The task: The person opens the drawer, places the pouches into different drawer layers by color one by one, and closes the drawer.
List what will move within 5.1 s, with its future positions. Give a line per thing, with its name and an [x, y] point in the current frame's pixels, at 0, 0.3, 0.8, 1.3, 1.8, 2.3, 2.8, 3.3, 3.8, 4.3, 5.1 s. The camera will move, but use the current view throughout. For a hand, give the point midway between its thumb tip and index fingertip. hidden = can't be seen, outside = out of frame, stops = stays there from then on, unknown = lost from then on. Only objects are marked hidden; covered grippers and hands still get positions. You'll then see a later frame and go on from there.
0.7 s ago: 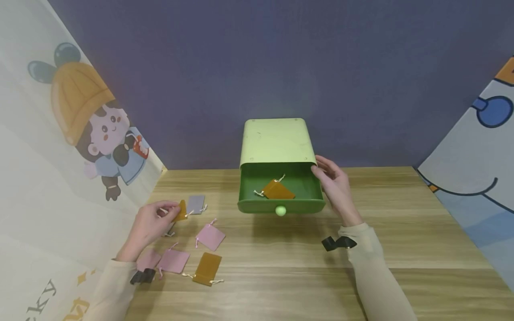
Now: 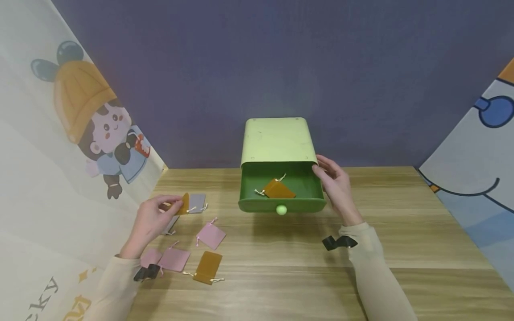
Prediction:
orange drawstring pouch: [183, 204] [185, 201] [188, 199] [192, 194] [200, 191] [210, 186] [223, 180] [239, 175] [253, 173] [265, 176] [278, 180]
left hand: [181, 201] [182, 198] [186, 196] [190, 193] [198, 189] [209, 184] [220, 179] [237, 173] [251, 172] [262, 174] [276, 179]

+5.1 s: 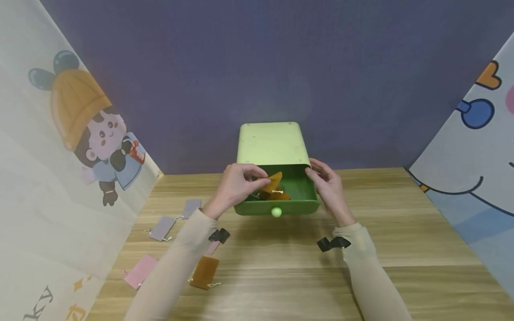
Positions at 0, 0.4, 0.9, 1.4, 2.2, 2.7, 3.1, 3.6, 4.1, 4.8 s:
orange drawstring pouch: [272, 183] [265, 191] stops
left hand: [271, 181] [272, 181] [270, 179] [264, 179] [253, 179] [243, 181] [238, 184] [234, 189] [231, 197] [229, 211]

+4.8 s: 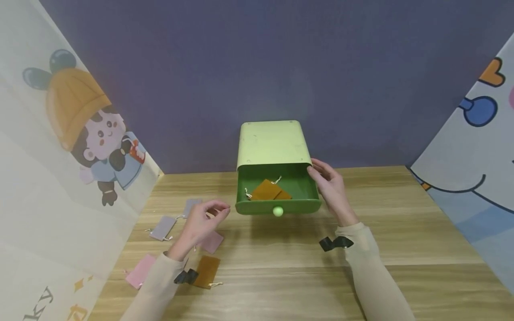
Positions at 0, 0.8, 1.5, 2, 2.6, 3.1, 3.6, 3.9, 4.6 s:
orange drawstring pouch: [206, 272] [206, 272] [206, 272] [206, 274] [207, 274] [210, 262] [209, 254] [208, 251] [209, 233]
left hand: [230, 211] [221, 228] [213, 257] [211, 272] [211, 272] [213, 260] [211, 248] [209, 244] [206, 228]

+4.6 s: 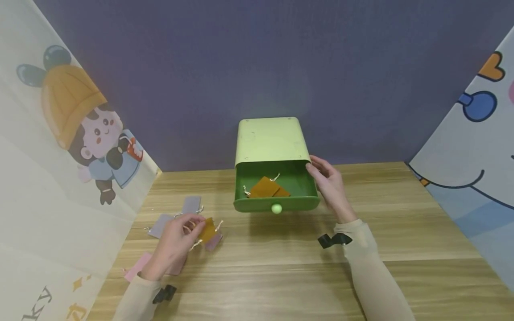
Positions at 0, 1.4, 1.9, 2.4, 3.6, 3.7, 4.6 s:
orange drawstring pouch: [207, 231] [209, 215] [207, 206] [211, 193] [234, 177] [236, 177] [253, 173]
left hand: [205, 226] [205, 210] [203, 201] [206, 187] [230, 171] [233, 170] [253, 167]

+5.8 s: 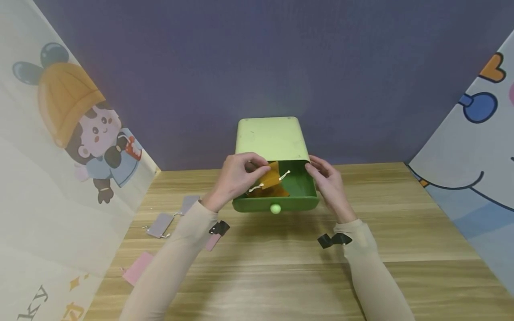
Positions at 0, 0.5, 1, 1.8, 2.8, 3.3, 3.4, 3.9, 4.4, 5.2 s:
left hand: [271, 169] [275, 172] [269, 172] [260, 174] [256, 192] [260, 201] [262, 202] [270, 212] [276, 215] [277, 208]

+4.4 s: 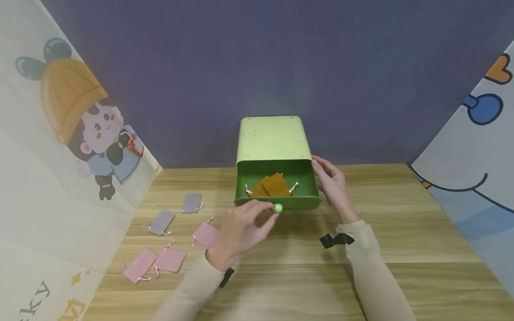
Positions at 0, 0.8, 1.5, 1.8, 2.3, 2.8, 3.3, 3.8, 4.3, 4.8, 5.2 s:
green drawer with round knob: [278, 192] [278, 188] [277, 185] [277, 183] [276, 180] [276, 178] [276, 176] stops
left hand: [277, 215] [279, 208] [278, 203] [278, 201] [277, 196] [276, 191] [276, 188] [276, 185] [276, 181] stops

